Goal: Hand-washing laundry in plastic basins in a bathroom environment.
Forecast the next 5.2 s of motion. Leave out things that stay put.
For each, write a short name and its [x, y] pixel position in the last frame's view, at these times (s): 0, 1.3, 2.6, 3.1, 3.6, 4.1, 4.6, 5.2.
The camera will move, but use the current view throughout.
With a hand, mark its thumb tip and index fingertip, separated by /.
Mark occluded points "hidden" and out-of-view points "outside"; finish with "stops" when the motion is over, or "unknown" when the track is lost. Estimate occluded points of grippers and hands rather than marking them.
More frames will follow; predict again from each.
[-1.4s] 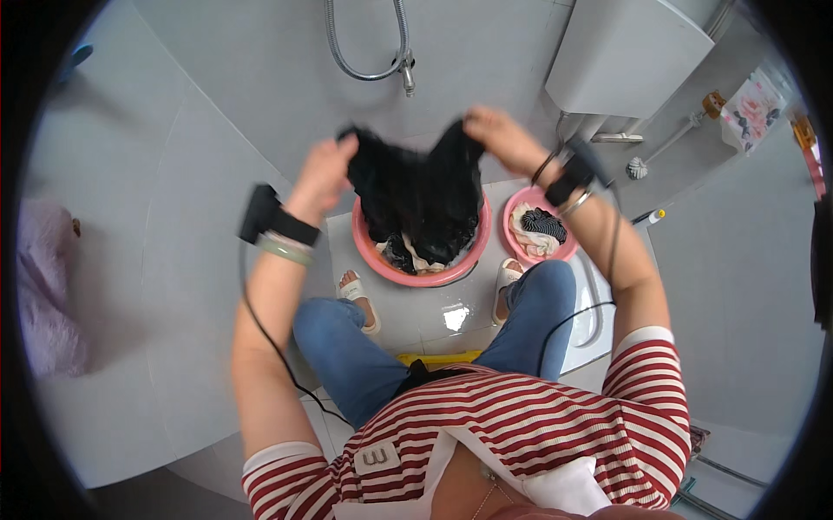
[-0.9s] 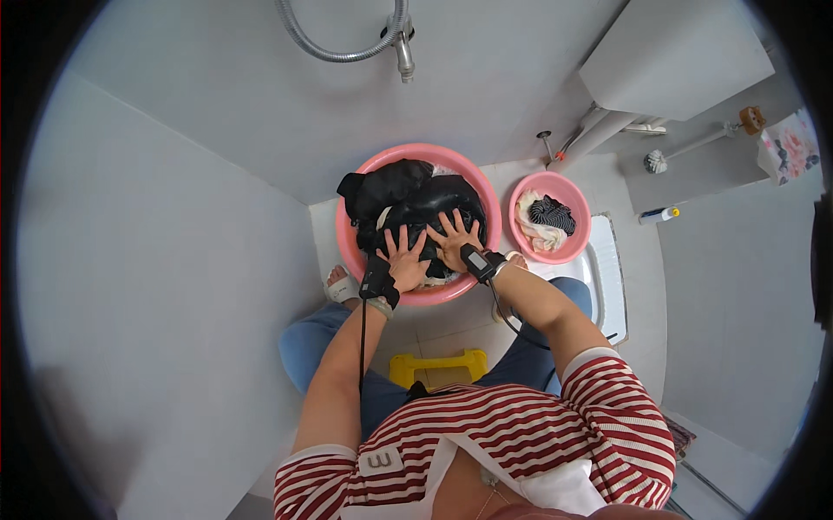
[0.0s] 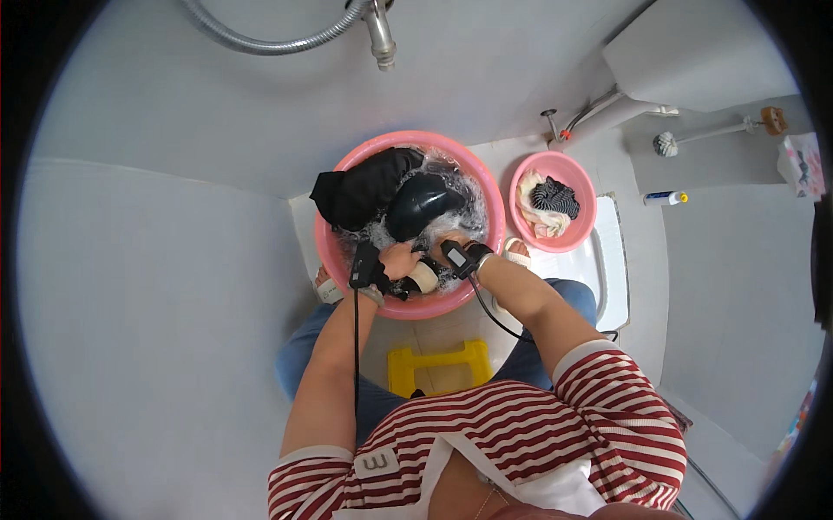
dark green garment with cream trim: [422, 214] [437, 171] [428, 235] [414, 212] [416, 204] [420, 226] [413, 239] [415, 206]
left hand: [423, 252]/[416, 241] [440, 243]/[436, 200] [391, 199]/[413, 201] [366, 178]/[389, 177] [341, 185]/[395, 180] [398, 214]/[415, 212] [362, 187]/[406, 191] [346, 181]/[385, 173]
right hand: [437, 249]/[435, 246] [450, 117]/[441, 102] [398, 228]/[400, 209] [417, 215]/[420, 169] [450, 171]/[457, 143] [404, 199]/[420, 173] [405, 251]/[392, 218] [439, 192]/[443, 155]

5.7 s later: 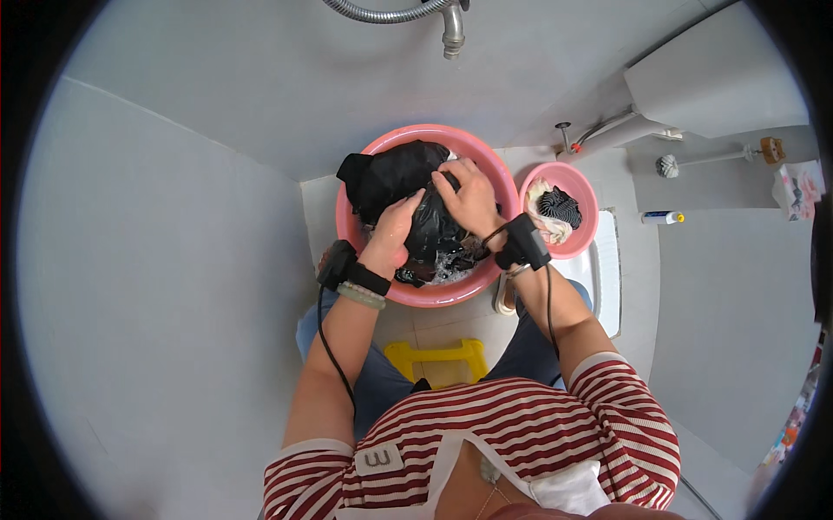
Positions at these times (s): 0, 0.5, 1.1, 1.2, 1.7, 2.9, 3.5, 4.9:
dark green garment with cream trim: [433, 227] [437, 220] [462, 187] [438, 185] [443, 213] [390, 220] [477, 172] [438, 205]
left hand: [413, 187]/[429, 189] [433, 194]/[436, 175] [412, 193]/[420, 176] [394, 182]/[407, 168] [407, 178]/[421, 184] [320, 206]/[331, 191] [385, 216]/[391, 181] [412, 215]/[422, 218]
right hand: [433, 184]/[438, 172] [435, 202]/[444, 178] [509, 155]/[511, 136] [487, 178]/[495, 144] [418, 222]/[424, 206] [443, 227]/[447, 192] [524, 151]/[516, 107] [463, 199]/[450, 178]

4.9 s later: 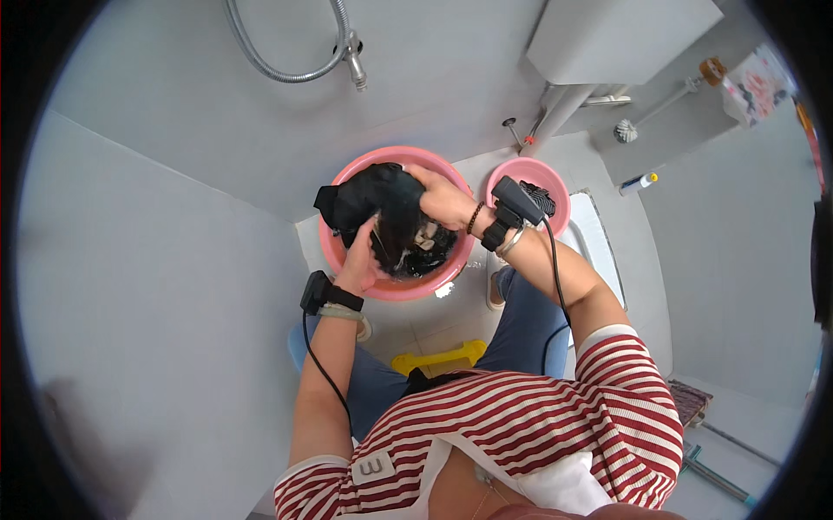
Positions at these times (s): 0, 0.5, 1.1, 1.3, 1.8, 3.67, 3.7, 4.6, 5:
dark green garment with cream trim: [397, 208] [385, 204] [405, 239] [406, 244] [402, 250] [403, 242] [406, 242] [526, 188] [521, 191]
left hand: [378, 221]/[393, 226] [387, 207]/[387, 177] [364, 239]/[392, 214] [364, 241]/[388, 232] [411, 287]/[407, 219] [414, 271]/[397, 239] [415, 272]/[397, 239] [419, 184]/[448, 192] [322, 202]/[339, 197]
right hand: [409, 195]/[397, 182] [458, 223]/[413, 175] [440, 204]/[423, 206] [438, 191]/[421, 191] [402, 226]/[406, 209] [386, 215]/[392, 205] [387, 215]/[393, 205] [532, 174]/[546, 166] [428, 223]/[427, 203]

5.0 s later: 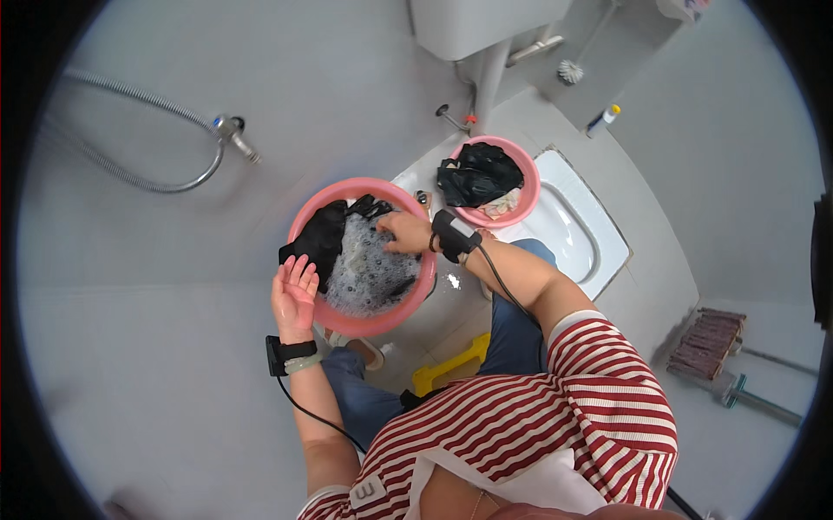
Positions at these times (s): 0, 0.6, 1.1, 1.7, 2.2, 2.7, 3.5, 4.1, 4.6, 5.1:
black garment with white trim: [316, 240] [328, 256] [334, 238] [315, 250] [322, 263] [322, 263] [322, 263] [322, 263] [326, 257] [312, 204]
plain black garment: hidden hidden hidden hidden [388, 215] [373, 229] [310, 247] [387, 262] [400, 273] [400, 273]
cream pastel-patterned garment: hidden hidden [370, 269] [347, 278] [369, 282] [369, 282] [369, 282] [369, 282] [359, 270] [305, 245]
left hand: [281, 266]/[296, 255] [270, 274]/[278, 265] [266, 269]/[272, 261] [266, 266]/[272, 258] [267, 267]/[274, 260] [269, 262]/[277, 254] stops
right hand: [389, 248]/[383, 228] [359, 255]/[329, 234] [362, 233]/[351, 215] [325, 239]/[325, 221] [409, 240]/[379, 204] [391, 214]/[379, 207] [300, 159]/[293, 184] [377, 254]/[377, 237] [362, 234]/[354, 230] [310, 168]/[307, 162]

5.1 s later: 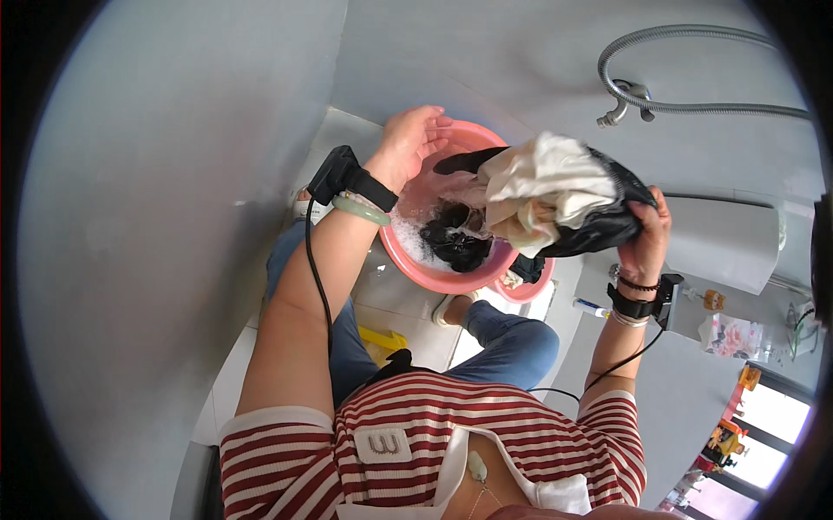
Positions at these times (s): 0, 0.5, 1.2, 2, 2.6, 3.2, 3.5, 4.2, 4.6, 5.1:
black garment with white trim: [605, 208] [524, 196] [478, 212] [468, 206] [482, 191] stops
cream pastel-patterned garment: [540, 191] [477, 184] [460, 175] [438, 172] [484, 189] [468, 212] [447, 200] [443, 179] [469, 204] [487, 212]
left hand: [437, 108]/[443, 112] [494, 171]/[499, 157] [480, 147]/[478, 140] [445, 145]/[451, 122] [458, 166]/[477, 124] [446, 162]/[447, 150] [442, 156]/[440, 151] [450, 122]/[488, 138] [483, 234]/[491, 225] [456, 208]/[464, 179]
right hand: [631, 200]/[640, 202] [566, 166]/[545, 161] [494, 213]/[505, 186] [488, 239]/[488, 228] [536, 193]/[537, 185] [510, 230]/[503, 230] [469, 244]/[463, 232] [469, 203]/[461, 189] [485, 209]/[472, 193] [515, 218]/[501, 193]

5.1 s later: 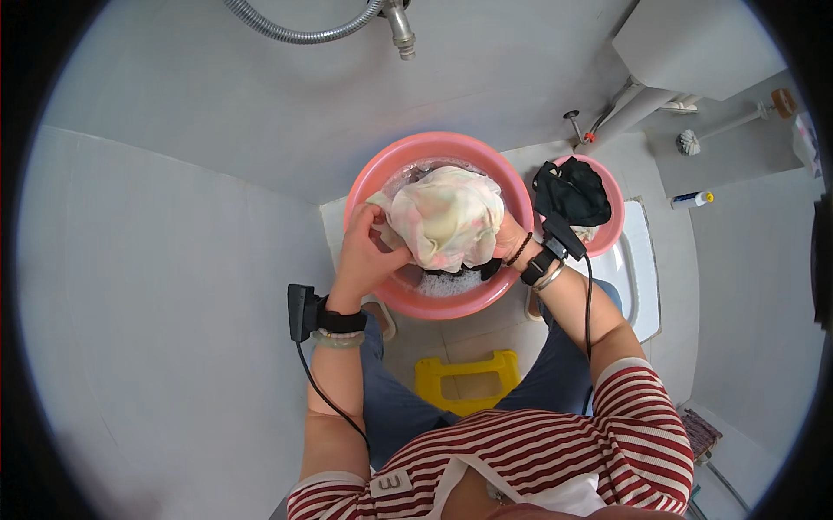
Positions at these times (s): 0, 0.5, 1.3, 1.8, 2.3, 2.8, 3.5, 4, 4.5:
cream pastel-patterned garment: [445, 217] [442, 251] [440, 227] [429, 228] [417, 234] [451, 188] [413, 212] [424, 210] [439, 207]
left hand: [402, 243]/[389, 214] [402, 219]/[422, 209] [397, 213]/[415, 216] [369, 204]/[395, 193] [394, 224]/[392, 194] [418, 226]/[403, 204] [354, 201]/[372, 179] [384, 226]/[385, 194] [365, 212]/[356, 203]
right hand: [468, 205]/[444, 190] [449, 204]/[440, 205] [464, 182]/[445, 180] [451, 183]/[450, 186] [443, 212]/[445, 215] [515, 147]/[487, 138] [476, 178]/[480, 167] [478, 164]/[463, 155] [492, 148]/[471, 152]

